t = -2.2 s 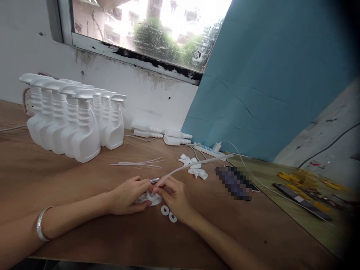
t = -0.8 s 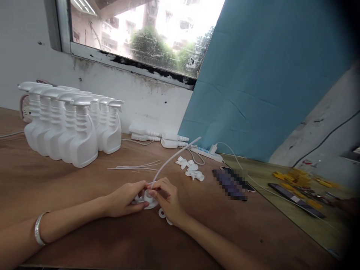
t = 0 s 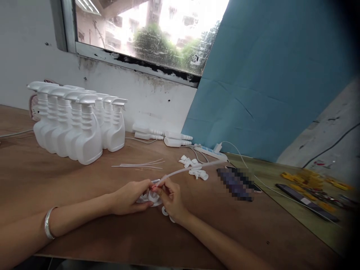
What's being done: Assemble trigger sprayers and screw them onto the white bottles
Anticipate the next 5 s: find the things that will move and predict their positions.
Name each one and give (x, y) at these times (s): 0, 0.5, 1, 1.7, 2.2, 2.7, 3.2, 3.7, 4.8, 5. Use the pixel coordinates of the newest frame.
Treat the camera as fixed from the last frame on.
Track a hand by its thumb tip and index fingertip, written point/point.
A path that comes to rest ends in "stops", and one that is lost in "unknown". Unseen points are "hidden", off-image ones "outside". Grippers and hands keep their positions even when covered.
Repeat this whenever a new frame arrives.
white trigger sprayer head: (150, 197) (150, 198) (147, 189) (148, 193) (148, 195) (148, 195) (148, 196) (148, 197) (132, 158) (128, 148)
thin translucent dip tube: (188, 168) (171, 151) (150, 152) (151, 153) (153, 155) (154, 154) (155, 154) (156, 158) hidden hidden
white plastic bottle: (178, 136) (178, 136) (178, 136) (178, 136) (176, 134) (171, 128) (205, 104) (214, 105) (178, 149) (171, 160)
left hand: (151, 204)/(152, 196) (152, 200)/(153, 188) (152, 180)/(147, 182) (153, 186)/(148, 184) (154, 188)/(149, 187) (154, 188)/(149, 186) (154, 189)/(149, 187) (155, 191)/(151, 189) (139, 156)/(131, 146) (132, 149)/(127, 144)
right hand: (154, 187)/(155, 191) (153, 187)/(153, 180) (149, 197)/(150, 179) (171, 153)/(170, 149) (170, 142)/(171, 139) (173, 133)/(172, 133) (210, 113)/(231, 103) (233, 107)/(252, 102) (197, 158)/(201, 150) (186, 170)/(191, 155)

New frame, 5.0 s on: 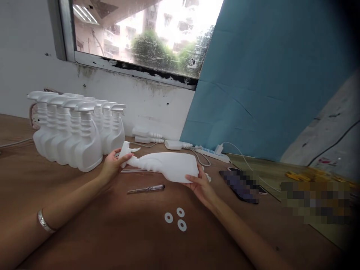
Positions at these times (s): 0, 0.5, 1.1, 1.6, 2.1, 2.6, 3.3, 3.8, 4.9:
white trigger sprayer head: (128, 154) (128, 163) (127, 164) (126, 164) (125, 167) (125, 168) (125, 168) (124, 176) (124, 170)
white plastic bottle: (170, 167) (169, 172) (167, 175) (166, 177) (166, 177) (166, 177) (168, 176) (169, 180) (168, 175)
left hand: (132, 155)/(127, 150) (134, 159)/(134, 164) (135, 163)/(133, 162) (136, 165)/(134, 165) (136, 167)/(136, 168) (136, 165)/(135, 170) (137, 170)/(138, 170) (137, 171)/(139, 177) (139, 169)/(138, 177)
right hand: (188, 175)/(192, 159) (185, 178)/(192, 162) (185, 175)/(185, 166) (184, 175)/(185, 166) (184, 176)/(185, 166) (185, 176)/(186, 166) (187, 174)/(189, 166) (186, 184)/(196, 166) (187, 174)/(190, 163)

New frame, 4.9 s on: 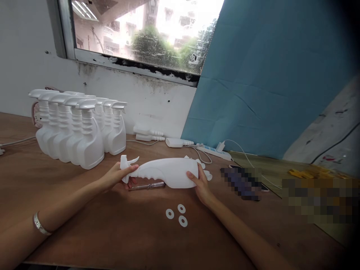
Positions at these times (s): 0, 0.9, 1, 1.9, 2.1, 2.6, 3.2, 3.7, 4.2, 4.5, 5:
white trigger sprayer head: (126, 167) (121, 91) (119, 92) (109, 97) (106, 97) (113, 108) (110, 110) (107, 109) (106, 108) (106, 109) (103, 107)
white plastic bottle: (169, 172) (120, 140) (119, 141) (109, 149) (112, 149) (109, 149) (106, 150) (105, 150) (104, 149) (105, 150) (102, 148)
left hand: (140, 166)/(140, 174) (141, 106)/(141, 102) unknown
right hand: (188, 171)/(191, 160) (180, 174)/(174, 173) (178, 175)/(173, 175) (174, 180)/(169, 182) (174, 180)/(169, 182) (174, 181)/(169, 183) stops

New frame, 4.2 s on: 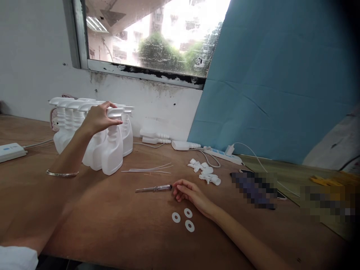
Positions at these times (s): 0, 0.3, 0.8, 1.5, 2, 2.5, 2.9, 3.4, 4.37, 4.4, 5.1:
white trigger sprayer head: (210, 178) (210, 178) (210, 178) (206, 175) (200, 176) (176, 184) (176, 184) (170, 193) (169, 193) (169, 193) (168, 205)
white ring gasket: (176, 218) (176, 218) (176, 218) (176, 218) (176, 218) (170, 214) (169, 214) (166, 213) (165, 218) (165, 218) (167, 207)
left hand: (123, 122)/(116, 110) (122, 122)/(117, 110) (125, 118)/(111, 107) (132, 109)/(115, 89) (174, 241)/(192, 218) (170, 217)/(174, 215) (167, 215)/(176, 214) (166, 216)/(170, 215) (167, 228)/(167, 215) (167, 227)/(166, 215) (169, 207)/(168, 206)
right hand: (178, 185)/(174, 187) (178, 186)/(174, 187) (178, 186)/(174, 187) (208, 178)/(202, 168) (199, 180)/(200, 175) (178, 191)/(178, 185) (183, 191)/(177, 183) (178, 201)/(171, 191) (178, 202)/(171, 192) (178, 201)/(171, 192) (169, 211)/(167, 203)

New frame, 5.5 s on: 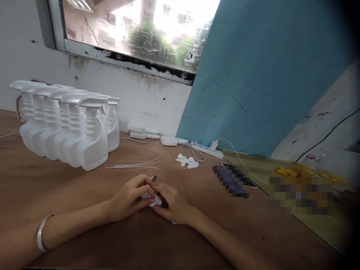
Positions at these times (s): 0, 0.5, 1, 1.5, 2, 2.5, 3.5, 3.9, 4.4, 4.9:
white trigger sprayer head: (153, 200) (153, 200) (149, 200) (150, 203) (149, 206) (150, 206) (153, 204) (152, 202) (152, 204) (150, 200)
left hand: (153, 199)/(154, 199) (152, 199)/(154, 198) (152, 203)/(149, 198) (150, 209)/(152, 201) (150, 217)/(152, 209) (150, 217)/(151, 209) (151, 211)/(152, 205) (150, 209)/(152, 203) (150, 211)/(153, 202) (149, 204)/(154, 197)
right hand: (153, 206)/(152, 196) (154, 206)/(152, 196) (157, 207)/(154, 196) (157, 208)/(155, 202) (156, 214)/(152, 208) (154, 214)/(152, 210) (155, 212)/(155, 198) (155, 209)/(155, 196) (167, 205)/(164, 195) (171, 207)/(169, 200)

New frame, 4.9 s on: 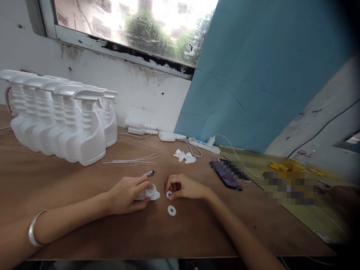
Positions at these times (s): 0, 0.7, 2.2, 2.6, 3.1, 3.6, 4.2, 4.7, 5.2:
white trigger sprayer head: (148, 194) (151, 198) (156, 203) (150, 204) (150, 206) (146, 189) (145, 182) stops
white ring gasket: (169, 195) (166, 192) (162, 190) (159, 194) stops
thin translucent dip tube: (133, 162) (133, 162) (133, 162) (133, 162) (132, 161) (177, 147) (167, 149) (178, 151) (172, 142)
left hand: (147, 198)/(152, 191) (148, 203)/(152, 198) (151, 208)/(154, 207) (148, 213)/(153, 204) (150, 212)/(155, 204) (146, 193)/(146, 187) (145, 187)/(144, 183) stops
right hand: (169, 200)/(167, 194) (164, 197)/(169, 192) (163, 190)/(167, 190) (160, 169)/(158, 165) (155, 164)/(155, 167) (155, 167)/(157, 167) (151, 170)/(152, 175) (150, 174)/(149, 176) (152, 173)/(149, 173)

